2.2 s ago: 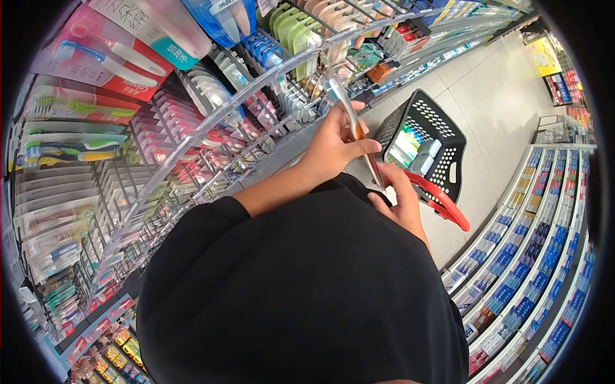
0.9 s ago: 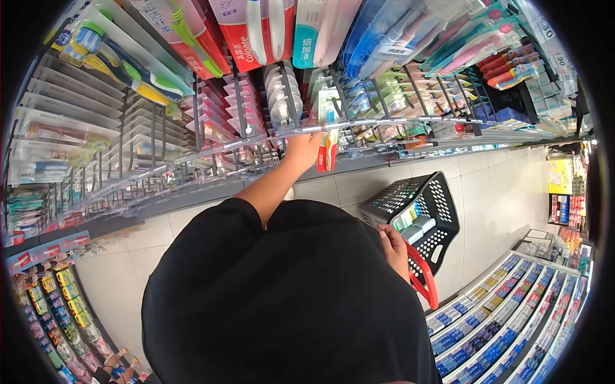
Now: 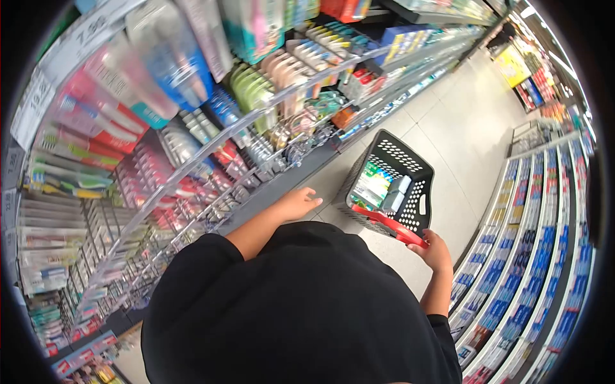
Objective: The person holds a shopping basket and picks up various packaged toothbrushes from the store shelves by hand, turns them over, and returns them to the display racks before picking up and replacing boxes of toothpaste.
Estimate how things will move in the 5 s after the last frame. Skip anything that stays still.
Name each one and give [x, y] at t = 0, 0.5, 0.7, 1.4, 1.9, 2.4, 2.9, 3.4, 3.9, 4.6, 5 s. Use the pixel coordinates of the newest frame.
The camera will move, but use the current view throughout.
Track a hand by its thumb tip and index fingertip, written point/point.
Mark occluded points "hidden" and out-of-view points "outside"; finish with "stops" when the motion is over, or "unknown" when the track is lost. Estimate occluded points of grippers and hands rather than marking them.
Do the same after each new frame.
blue and white twin toothbrush pack: [195, 161] [195, 161] [195, 161] [210, 159] [243, 178] [297, 184] [299, 185] [300, 187] [275, 206] [278, 199] [246, 195]
left hand: [321, 201]/[313, 193] [310, 190]/[295, 177] [230, 177]/[201, 173] [198, 168]/[194, 165] [233, 184]/[234, 178] [285, 183]/[283, 172] [288, 183]/[286, 171] [288, 185]/[287, 171] [274, 183]/[281, 188] [256, 187]/[280, 192] [228, 193]/[232, 191]

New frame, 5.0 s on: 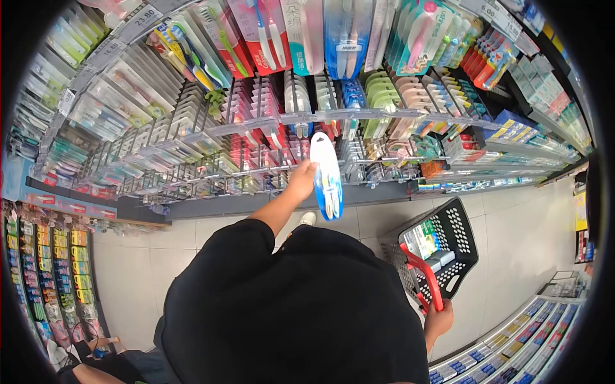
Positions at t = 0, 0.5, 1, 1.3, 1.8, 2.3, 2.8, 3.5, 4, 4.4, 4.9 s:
black shopping basket with red handle: [434, 250] [432, 244] [427, 240] [427, 239] [438, 242] [466, 272] [475, 270] [481, 247] [489, 238] [504, 239] [512, 239]
blue and white twin toothbrush pack: [326, 176] [303, 152] [305, 142] [307, 135] [299, 136] hidden hidden hidden hidden hidden hidden
left hand: [315, 163]/[318, 164] [293, 145]/[295, 147] [292, 132]/[295, 135] [291, 127]/[295, 133] [340, 175]/[342, 186] [428, 279]/[444, 265] [435, 284]/[451, 279] [440, 273]/[454, 274] [455, 263]/[465, 265] [479, 252]/[479, 246] [496, 229]/[497, 216]
right hand: [434, 303]/[442, 302] [434, 304]/[442, 303] [435, 304]/[442, 303] [435, 304]/[442, 302] [434, 301]/[441, 303] [435, 302]/[439, 307] [442, 292]/[448, 297] [448, 287]/[454, 294] [459, 282]/[463, 291] [479, 267]/[483, 277] [494, 259]/[498, 259]

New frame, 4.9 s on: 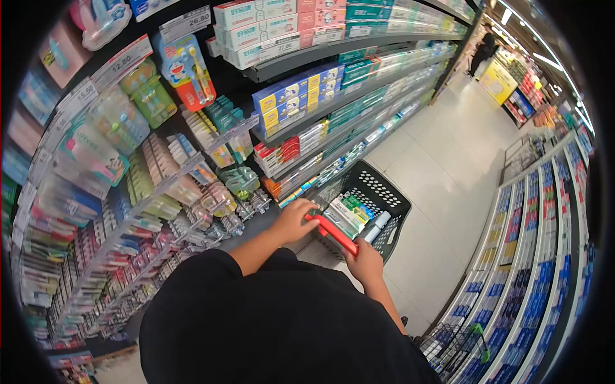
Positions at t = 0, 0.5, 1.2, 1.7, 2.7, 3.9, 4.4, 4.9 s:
black shopping basket with red handle: [361, 211] [368, 204] [388, 154] [400, 139] [427, 123] [426, 116] stops
teal and orange toothpaste box: [363, 67] [363, 67] hidden hidden [392, 43] [428, 77] stops
left hand: [317, 223]/[315, 207] [300, 158]/[295, 145] [359, 96]/[357, 80] [357, 74]/[345, 54] [359, 53]/[344, 47] [397, 81]/[395, 82] [406, 89]/[403, 78] [404, 92]/[402, 79]
right hand: [344, 250]/[357, 243] [353, 243]/[361, 238] [389, 202]/[395, 198] [409, 177]/[415, 174] [429, 151]/[431, 150] [443, 117]/[439, 117] stops

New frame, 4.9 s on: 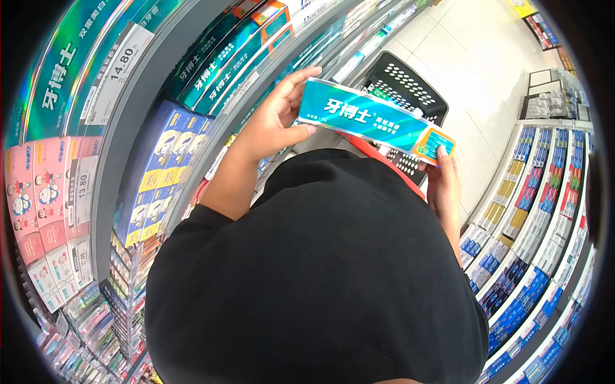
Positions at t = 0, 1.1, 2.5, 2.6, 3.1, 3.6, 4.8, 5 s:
teal and orange toothpaste box: [376, 122] [374, 133] [370, 137] [373, 137] [381, 138] [388, 143] [396, 154] [402, 157]
left hand: [314, 130]/[318, 72] [313, 108]/[309, 116] [311, 141]/[313, 104] [309, 143]/[318, 105] [315, 139]/[328, 102] [327, 142]/[340, 107] [340, 139]/[353, 110] [349, 141]/[361, 114]
right hand: [442, 145]/[433, 139] [444, 148]/[427, 143] [435, 151]/[429, 137] [438, 151]/[431, 138] [446, 152]/[431, 144] [450, 159]/[448, 143] [450, 192]/[447, 167] [453, 193]/[451, 171]

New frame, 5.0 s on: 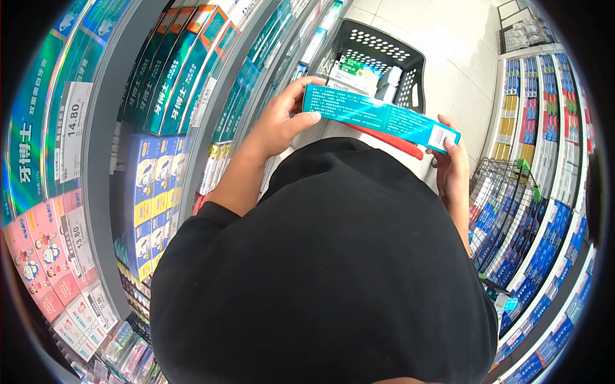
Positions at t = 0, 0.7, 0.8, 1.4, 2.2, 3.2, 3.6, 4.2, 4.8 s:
teal and orange toothpaste box: [381, 116] [333, 101] [318, 97] [309, 114] [352, 114] [359, 140] [254, 49] [128, 59] [138, 55]
left hand: [316, 116]/[323, 84] [274, 105]/[282, 83] [262, 109]/[274, 89] [255, 107]/[268, 123] [280, 102]/[290, 118] [323, 147]/[319, 118] [251, 83]/[227, 63] [126, 79]/[115, 82] [129, 86]/[118, 89]
right hand: [448, 140]/[440, 118] [421, 127]/[413, 93] [415, 113]/[402, 89] [399, 93]/[388, 95] [416, 108]/[407, 103] [412, 128]/[416, 91] [388, 104]/[396, 80] [379, 108]/[381, 112] [379, 108]/[376, 111]

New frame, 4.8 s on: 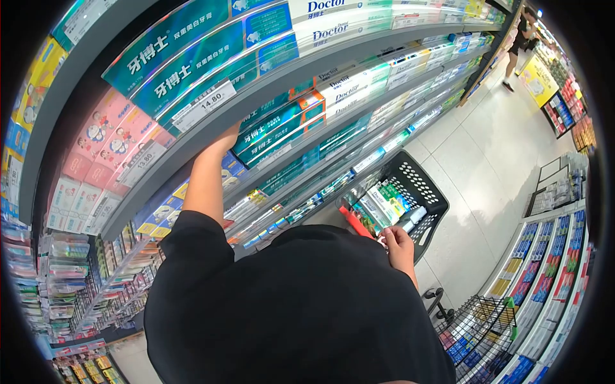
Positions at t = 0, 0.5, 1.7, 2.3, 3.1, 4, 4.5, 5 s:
teal and orange toothpaste box: [274, 104] [273, 105] [290, 102] [290, 102] [290, 102] hidden hidden hidden
white and mint Doctor toothpaste box: [340, 72] [340, 72] [359, 71] [354, 71] [390, 210] [386, 218] [392, 202] [391, 205]
left hand: [244, 108]/[235, 101] [243, 113]/[233, 106] [357, 103]/[353, 77] [347, 84]/[346, 79] [357, 217]/[368, 192] [345, 207]/[352, 175] [342, 182]/[353, 163] [336, 177]/[346, 165]
right hand: [387, 230]/[384, 231] [387, 230]/[384, 231] [382, 234]/[383, 235] [381, 235]/[383, 236] [406, 243]/[424, 228] [423, 239]/[425, 231] [419, 244]/[443, 218] [428, 240]/[433, 222]

